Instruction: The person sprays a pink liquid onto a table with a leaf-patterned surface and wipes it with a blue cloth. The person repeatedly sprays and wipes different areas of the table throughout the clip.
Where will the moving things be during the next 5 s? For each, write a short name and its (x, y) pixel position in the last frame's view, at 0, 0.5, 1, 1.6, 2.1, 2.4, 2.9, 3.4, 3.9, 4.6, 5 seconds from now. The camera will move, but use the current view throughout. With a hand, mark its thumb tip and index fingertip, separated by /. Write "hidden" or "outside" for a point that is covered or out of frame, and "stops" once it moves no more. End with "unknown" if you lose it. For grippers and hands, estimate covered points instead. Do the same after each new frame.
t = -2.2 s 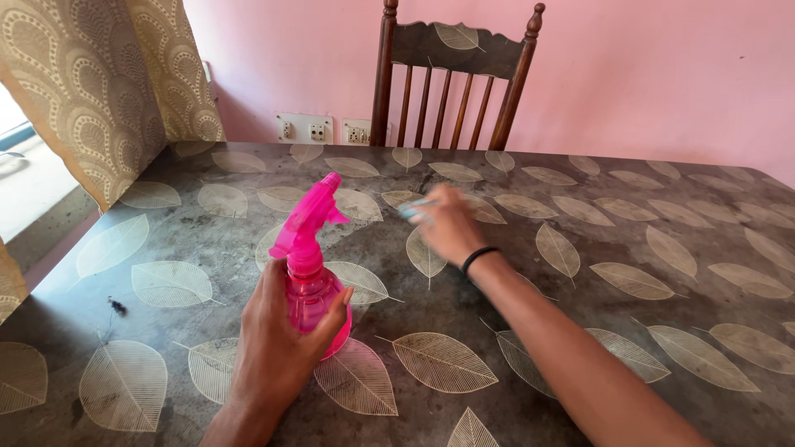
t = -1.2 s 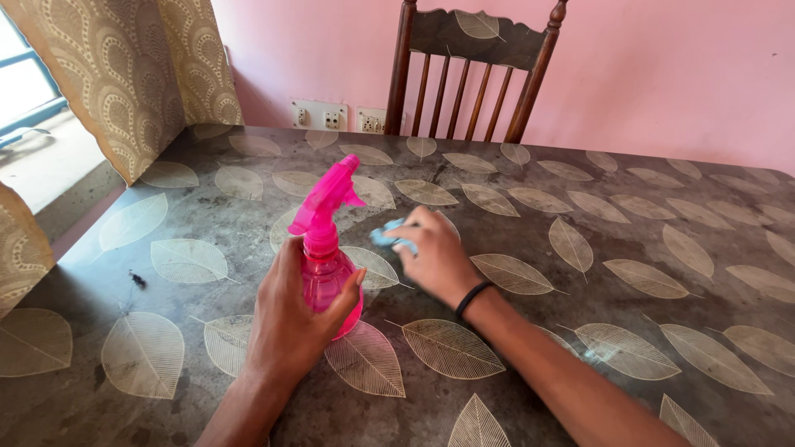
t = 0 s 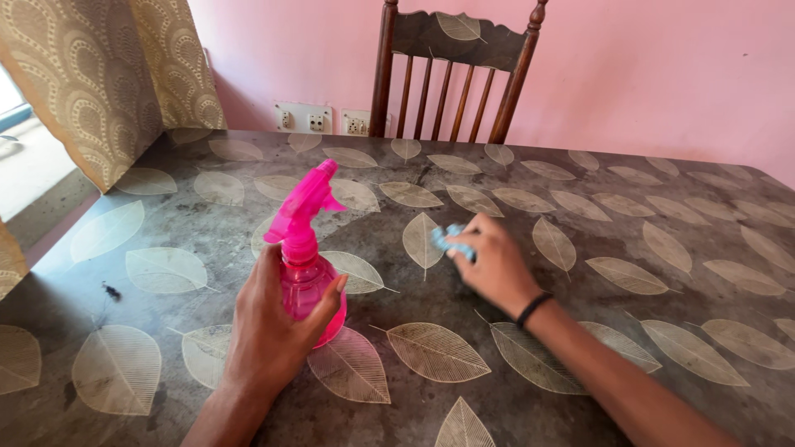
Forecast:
pink spray bottle: (306, 268) (307, 265) (308, 266) (308, 266) (308, 266) (318, 227) (321, 221) (323, 220) (319, 220) (310, 223) (304, 221)
small blue cloth: (452, 242) (444, 266) (443, 268) (444, 270) (431, 240) (448, 184) (375, 199) (368, 199) (424, 173) (466, 183) (397, 224)
left hand: (340, 283)/(299, 248) (331, 274)/(270, 229) (436, 321)/(432, 288) (436, 309)/(420, 256) (336, 268)/(316, 226) (338, 231)/(323, 200) (339, 230)/(327, 203) (341, 228)/(329, 206) (336, 228)/(325, 205) (325, 230)/(317, 214) (323, 228)/(315, 211)
right hand: (452, 256)/(449, 242) (444, 284)/(436, 262) (444, 289)/(435, 265) (444, 290)/(435, 269) (436, 257)/(422, 239) (451, 196)/(445, 183) (383, 215)/(372, 201) (382, 210)/(369, 195) (428, 182)/(423, 166) (472, 190)/(463, 176) (411, 235)/(399, 218)

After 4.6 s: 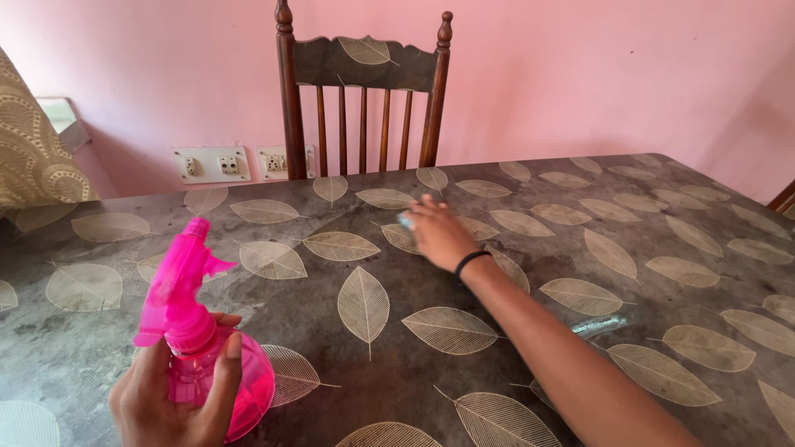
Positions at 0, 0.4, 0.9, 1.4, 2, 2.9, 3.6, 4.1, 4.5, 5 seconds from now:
pink spray bottle: (204, 341) (196, 340) (202, 342) (206, 344) (211, 344) (289, 372) (321, 420) (377, 432) (396, 443) (358, 420)
small blue cloth: (409, 221) (336, 290) (385, 249) (404, 234) (365, 266) (486, 350) stops
left hand: (232, 341)/(217, 321) (229, 336)/(214, 316) (230, 340)/(216, 318) (236, 341)/(218, 321) (242, 341)/(224, 316) (356, 267)/(343, 302) (416, 320)/(376, 336) (477, 370)/(450, 354) (498, 373)/(480, 347) (454, 306)/(396, 371)
right hand: (416, 229)/(404, 214) (354, 302)/(336, 283) (402, 260)/(387, 242) (416, 240)/(401, 226) (388, 267)/(364, 256) (508, 371)/(479, 337) stops

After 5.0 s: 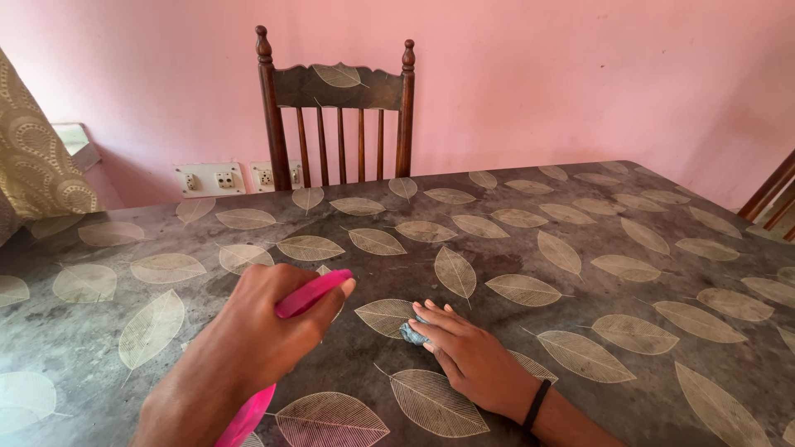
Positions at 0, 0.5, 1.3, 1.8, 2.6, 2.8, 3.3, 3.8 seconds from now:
pink spray bottle: (267, 360) (299, 378) (326, 328) (322, 325) stops
small blue cloth: (415, 332) (413, 332) (446, 315) (474, 311) (447, 355) (482, 318) (459, 341) (491, 310)
left hand: (357, 281)/(312, 333) (381, 348)/(377, 330) (349, 282)/(352, 260) (342, 320)/(326, 301) (338, 328)/(320, 307) (336, 330)/(320, 308) (336, 329)/(322, 308) (336, 323)/(321, 306)
right hand: (436, 350)/(412, 323) (434, 349)/(412, 324) (475, 325)/(440, 314) (477, 321)/(464, 304) (456, 379)/(442, 354) (486, 335)/(478, 316) (464, 368)/(449, 337) (493, 333)/(478, 307)

